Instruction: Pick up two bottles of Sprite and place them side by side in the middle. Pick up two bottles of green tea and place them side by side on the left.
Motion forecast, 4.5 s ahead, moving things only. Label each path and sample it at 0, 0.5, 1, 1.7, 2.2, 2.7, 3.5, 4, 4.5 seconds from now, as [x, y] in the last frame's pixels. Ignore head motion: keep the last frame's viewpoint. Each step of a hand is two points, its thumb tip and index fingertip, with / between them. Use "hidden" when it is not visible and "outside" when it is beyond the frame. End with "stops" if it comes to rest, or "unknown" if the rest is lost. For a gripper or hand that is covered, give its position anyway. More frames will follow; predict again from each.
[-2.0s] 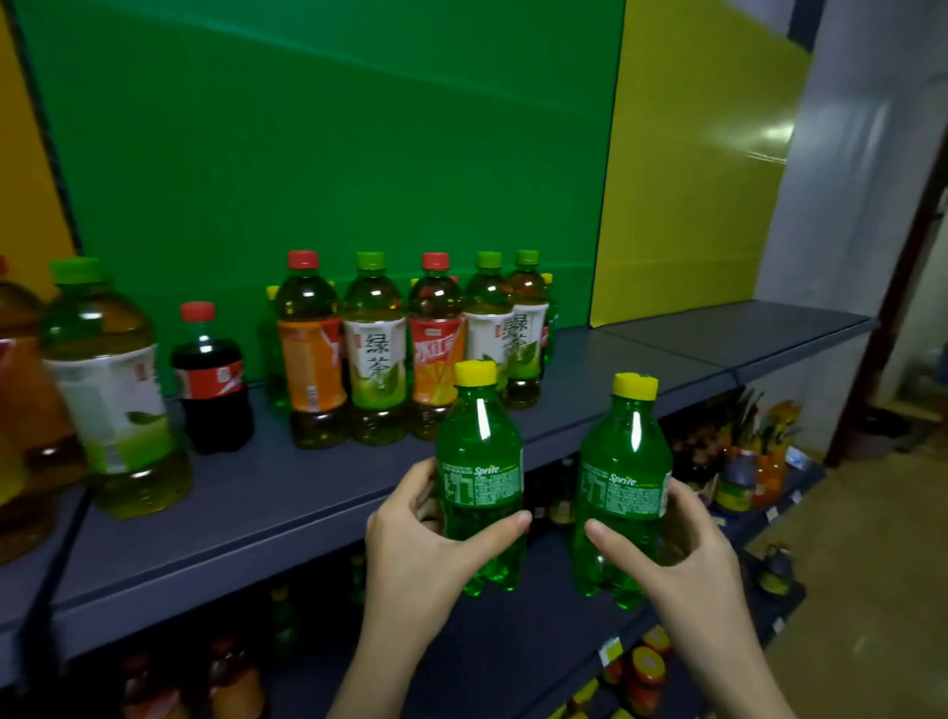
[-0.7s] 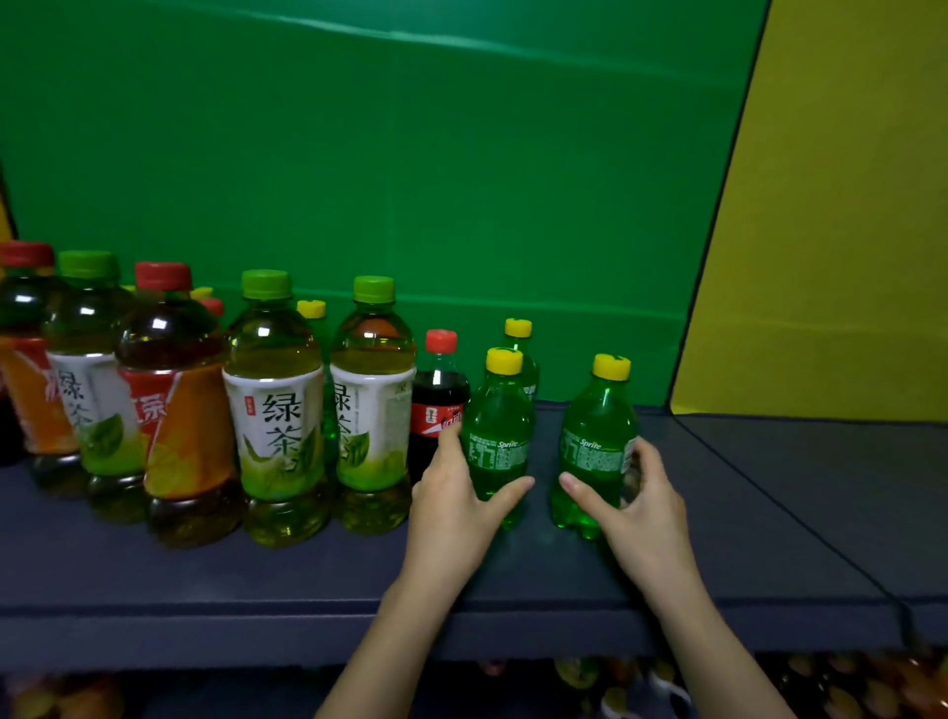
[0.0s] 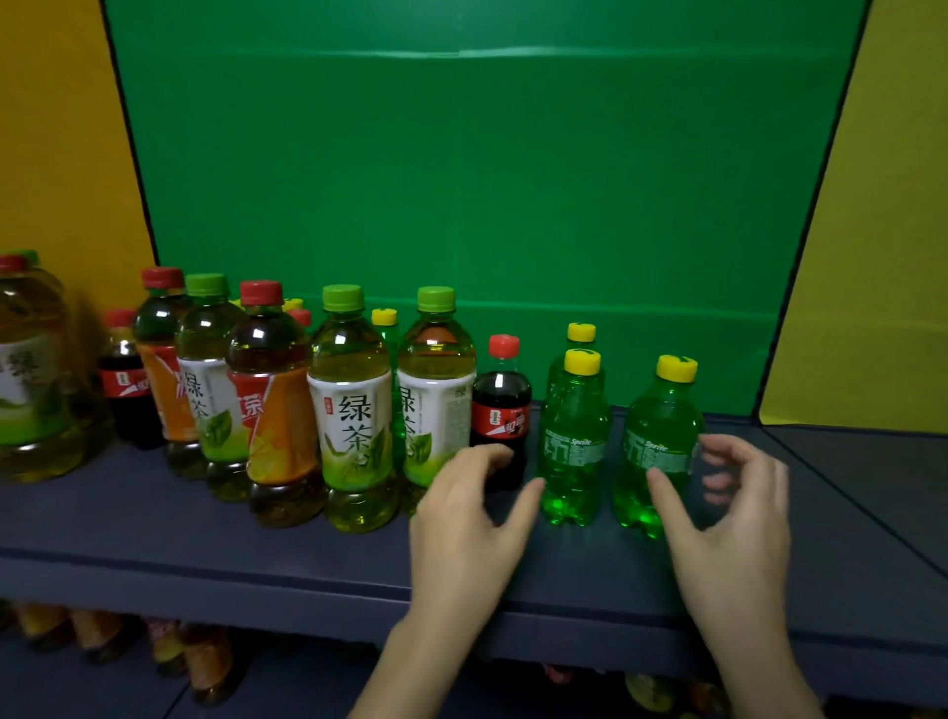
green tea bottle with green cap: [353, 411] [353, 411] [362, 406] [190, 485] outside hidden outside outside outside
green tea bottle with green cap: [436, 400] [436, 400] [445, 408] [391, 440] outside outside outside outside outside
left hand: [546, 478]/[515, 446] [381, 456]/[319, 408] [399, 462]/[334, 416] [225, 564]/[191, 492] outside outside outside outside outside
right hand: [648, 472]/[693, 438] [426, 471]/[473, 408] [403, 480]/[452, 445] [344, 530]/[374, 471] outside outside outside outside outside

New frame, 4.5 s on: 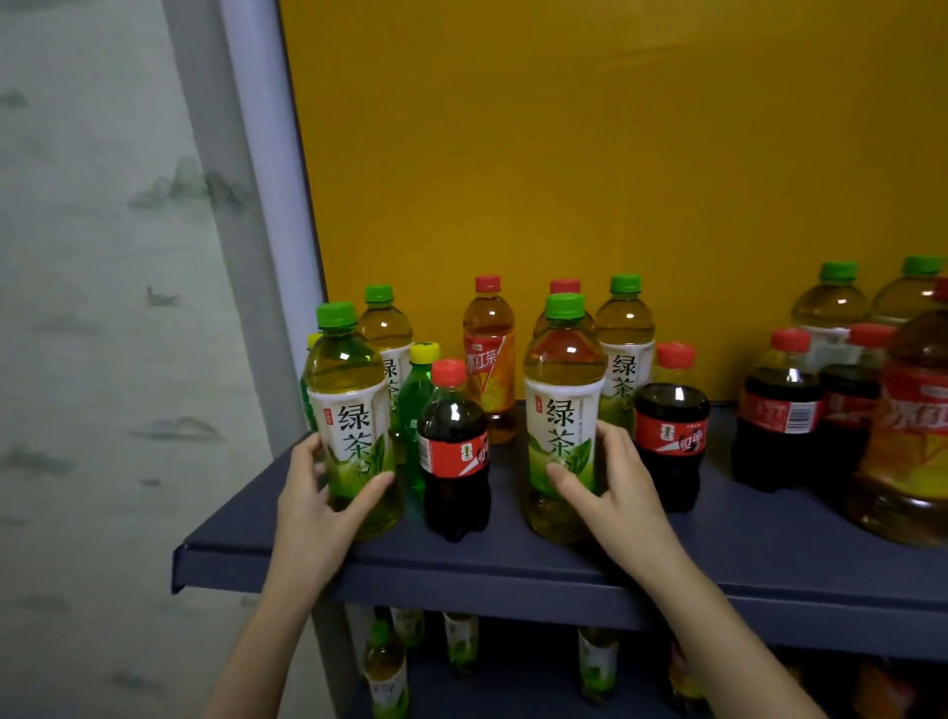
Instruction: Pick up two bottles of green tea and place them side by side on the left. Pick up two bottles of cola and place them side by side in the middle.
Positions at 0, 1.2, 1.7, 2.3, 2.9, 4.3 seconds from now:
small cola bottle with red cap: [453, 451] [452, 449] [595, 448] outside outside outside
small cola bottle with red cap: [670, 427] [672, 436] [866, 455] hidden hidden outside
left hand: [387, 477]/[343, 427] [493, 489]/[447, 441] [673, 535]/[604, 453] unknown
right hand: [544, 463]/[565, 417] [631, 467]/[663, 425] [841, 514]/[874, 463] unknown

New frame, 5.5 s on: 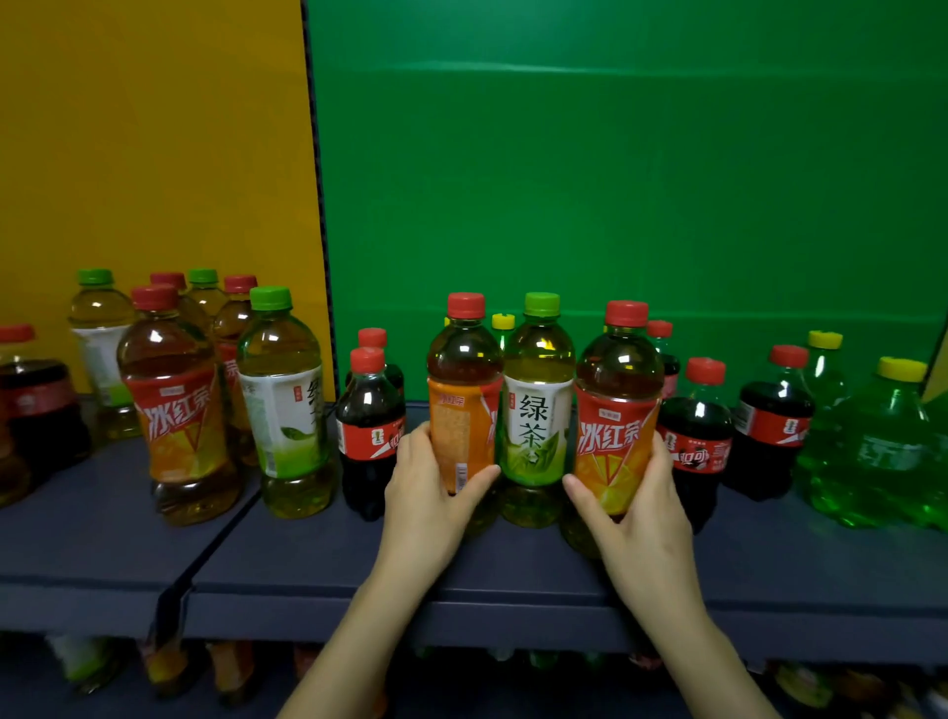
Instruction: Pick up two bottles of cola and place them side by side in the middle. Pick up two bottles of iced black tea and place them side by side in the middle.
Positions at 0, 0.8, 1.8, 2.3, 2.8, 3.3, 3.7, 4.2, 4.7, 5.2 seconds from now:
iced black tea bottle with red cap: [464, 411] [114, 528] outside outside outside stops
iced black tea bottle with red cap: [615, 426] [410, 466] outside [88, 401] [95, 391] [102, 381] stops
small cola bottle with red cap: [33, 403] [33, 403] hidden hidden hidden hidden hidden [58, 402] [46, 411] [46, 415]
left hand: [497, 463]/[449, 419] [177, 624]/[139, 545] outside outside outside outside outside outside outside outside
right hand: [559, 482]/[633, 414] [319, 548]/[413, 455] outside/[16, 419] [0, 453]/[107, 388] [13, 450]/[112, 380] outside/[44, 363] outside/[53, 382] [3, 417]/[55, 381] outside/[52, 391] outside/[59, 395]

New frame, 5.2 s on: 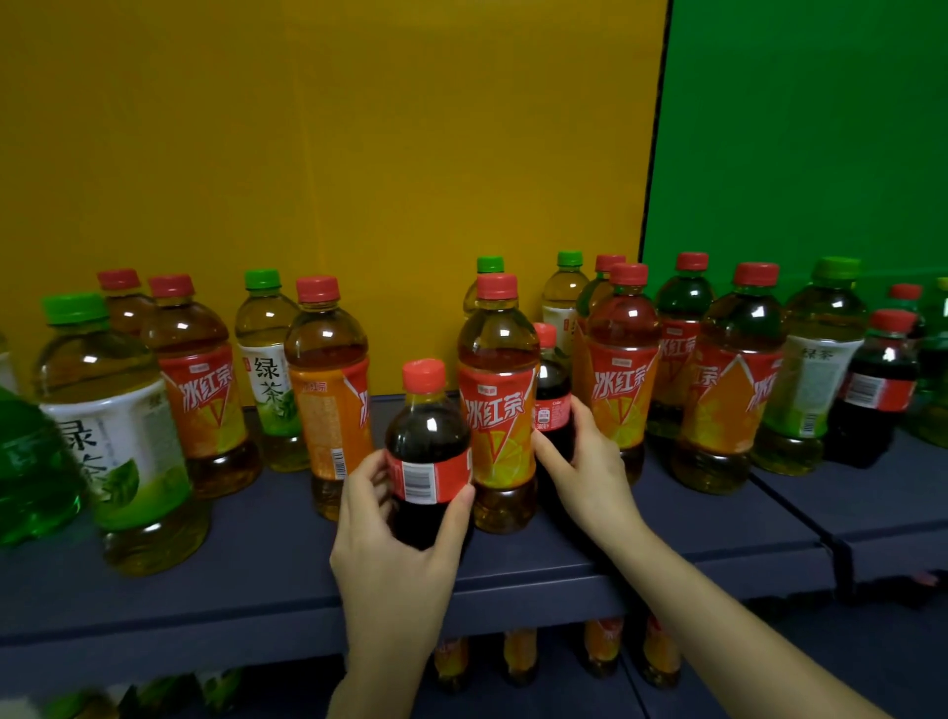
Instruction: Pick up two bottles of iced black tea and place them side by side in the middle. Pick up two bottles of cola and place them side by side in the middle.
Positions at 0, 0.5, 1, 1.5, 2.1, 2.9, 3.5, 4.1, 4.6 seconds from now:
small cola bottle with red cap: [428, 460] [490, 477] [490, 468] [712, 476] outside outside outside outside outside
small cola bottle with red cap: [550, 406] [554, 414] [614, 458] outside outside outside outside outside outside
left hand: [476, 494]/[400, 440] [537, 523]/[468, 449] [525, 502]/[464, 438] [773, 540]/[686, 440] outside outside outside outside outside
right hand: [523, 426]/[548, 385] [525, 429]/[559, 395] [605, 483]/[613, 433] outside outside outside outside outside outside

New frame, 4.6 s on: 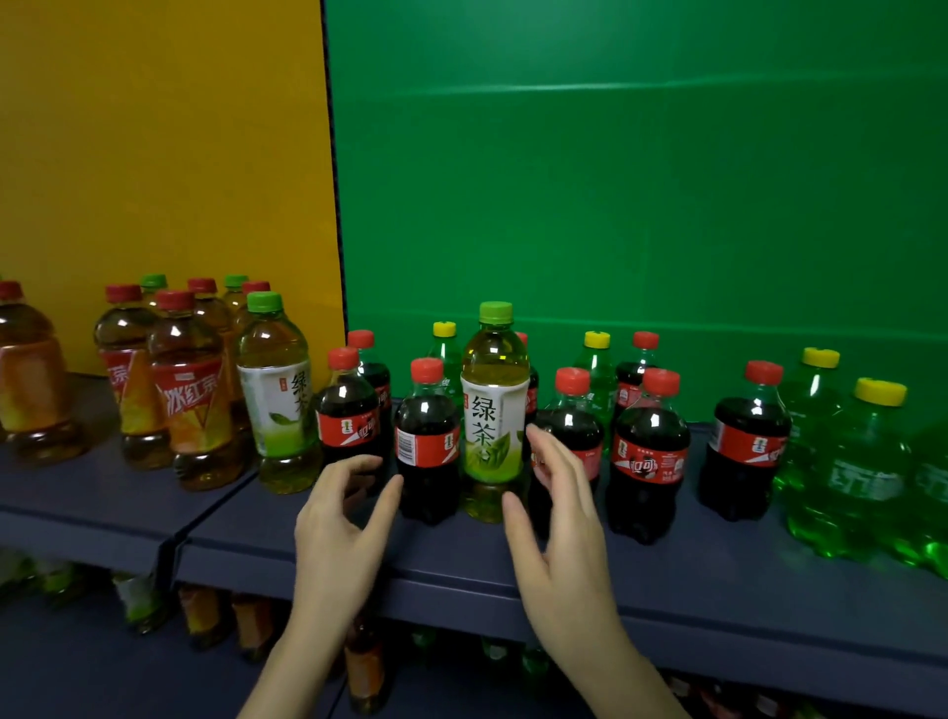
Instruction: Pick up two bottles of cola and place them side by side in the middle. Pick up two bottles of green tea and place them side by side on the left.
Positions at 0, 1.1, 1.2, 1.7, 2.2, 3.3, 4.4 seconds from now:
green tea bottle with green cap: [277, 393] [277, 391] [279, 391] [243, 407] outside outside outside
green tea bottle with green cap: [495, 412] [488, 398] [486, 384] [476, 377] [274, 479] outside outside
left hand: [398, 480]/[386, 459] [310, 419]/[273, 378] [311, 421]/[277, 386] [283, 429]/[246, 390] [45, 539]/[2, 487] outside outside
right hand: [504, 488]/[520, 421] [440, 362]/[509, 309] [439, 348]/[508, 294] [439, 326]/[510, 263] [205, 428]/[292, 344] outside outside

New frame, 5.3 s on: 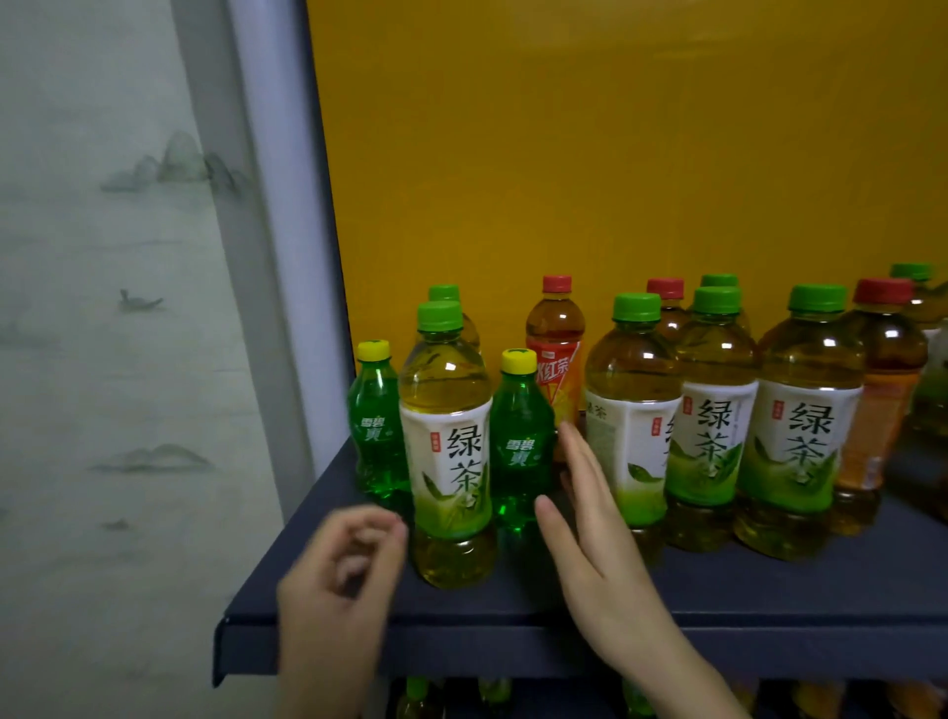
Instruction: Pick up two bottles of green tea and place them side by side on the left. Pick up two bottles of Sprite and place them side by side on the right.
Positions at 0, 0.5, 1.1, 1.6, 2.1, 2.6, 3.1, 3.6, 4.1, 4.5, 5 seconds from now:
small green Sprite bottle: [378, 422] [381, 420] [329, 525] [447, 592] [479, 590] outside hidden outside outside outside outside
small green Sprite bottle: [520, 440] [519, 440] [523, 449] [523, 472] [621, 537] outside hidden hidden outside outside outside
left hand: [422, 527]/[408, 528] [426, 437]/[397, 398] [384, 579]/[348, 492] [491, 643]/[483, 550] [537, 659]/[511, 552] outside unknown
right hand: [534, 488]/[561, 412] [484, 479]/[537, 400] [484, 493]/[539, 419] [486, 508]/[542, 431] [587, 595]/[612, 497] outside unknown

